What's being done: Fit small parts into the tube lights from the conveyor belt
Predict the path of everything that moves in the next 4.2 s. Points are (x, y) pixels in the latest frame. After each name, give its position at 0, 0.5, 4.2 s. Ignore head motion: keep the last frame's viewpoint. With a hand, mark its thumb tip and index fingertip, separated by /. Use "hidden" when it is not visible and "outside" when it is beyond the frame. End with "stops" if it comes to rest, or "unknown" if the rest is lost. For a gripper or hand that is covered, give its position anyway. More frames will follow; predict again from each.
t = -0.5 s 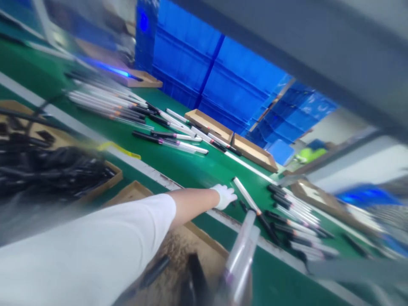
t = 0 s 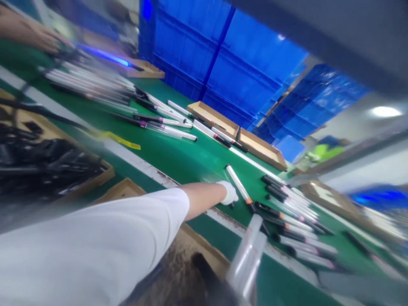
bunch of tube lights with purple rings: hidden (235, 281) (229, 198)
left hand: (229, 203)/(233, 203) (175, 177)/(185, 172) (149, 161)/(158, 152)

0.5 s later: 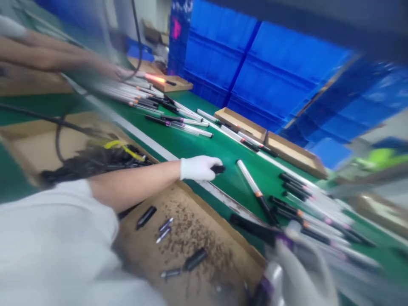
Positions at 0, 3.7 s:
bunch of tube lights with purple rings: (274, 276) (258, 201)
left hand: (211, 177)/(218, 173) (184, 163)/(191, 155)
right hand: (275, 243)/(283, 236) (246, 194)/(255, 182)

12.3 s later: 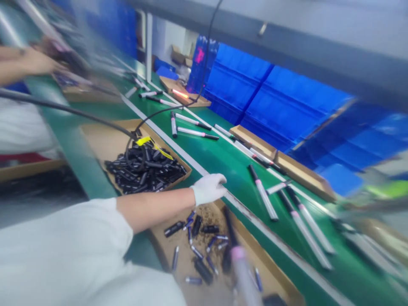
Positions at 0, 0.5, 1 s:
left hand: (225, 190)/(225, 183) (216, 191)/(213, 190) (227, 186)/(228, 185)

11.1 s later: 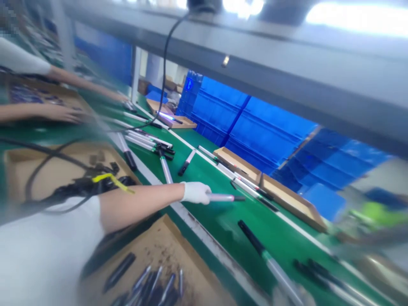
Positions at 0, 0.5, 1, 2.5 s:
white tube light with black handle: (218, 197) (209, 178) (195, 174) (165, 151)
tube light with black handle and green ring: hidden hidden (251, 251) (200, 186)
left hand: (206, 203)/(209, 200) (203, 180)/(208, 175) (203, 187)/(202, 176) unknown

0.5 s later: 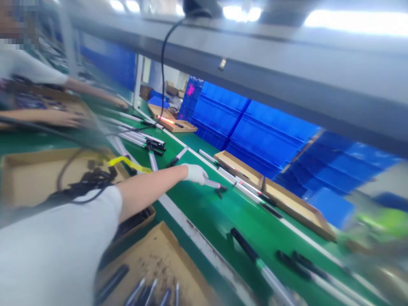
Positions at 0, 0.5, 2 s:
white tube light with black handle: (209, 183) (195, 179) (164, 155)
tube light with black handle and green ring: hidden (254, 261) (200, 191)

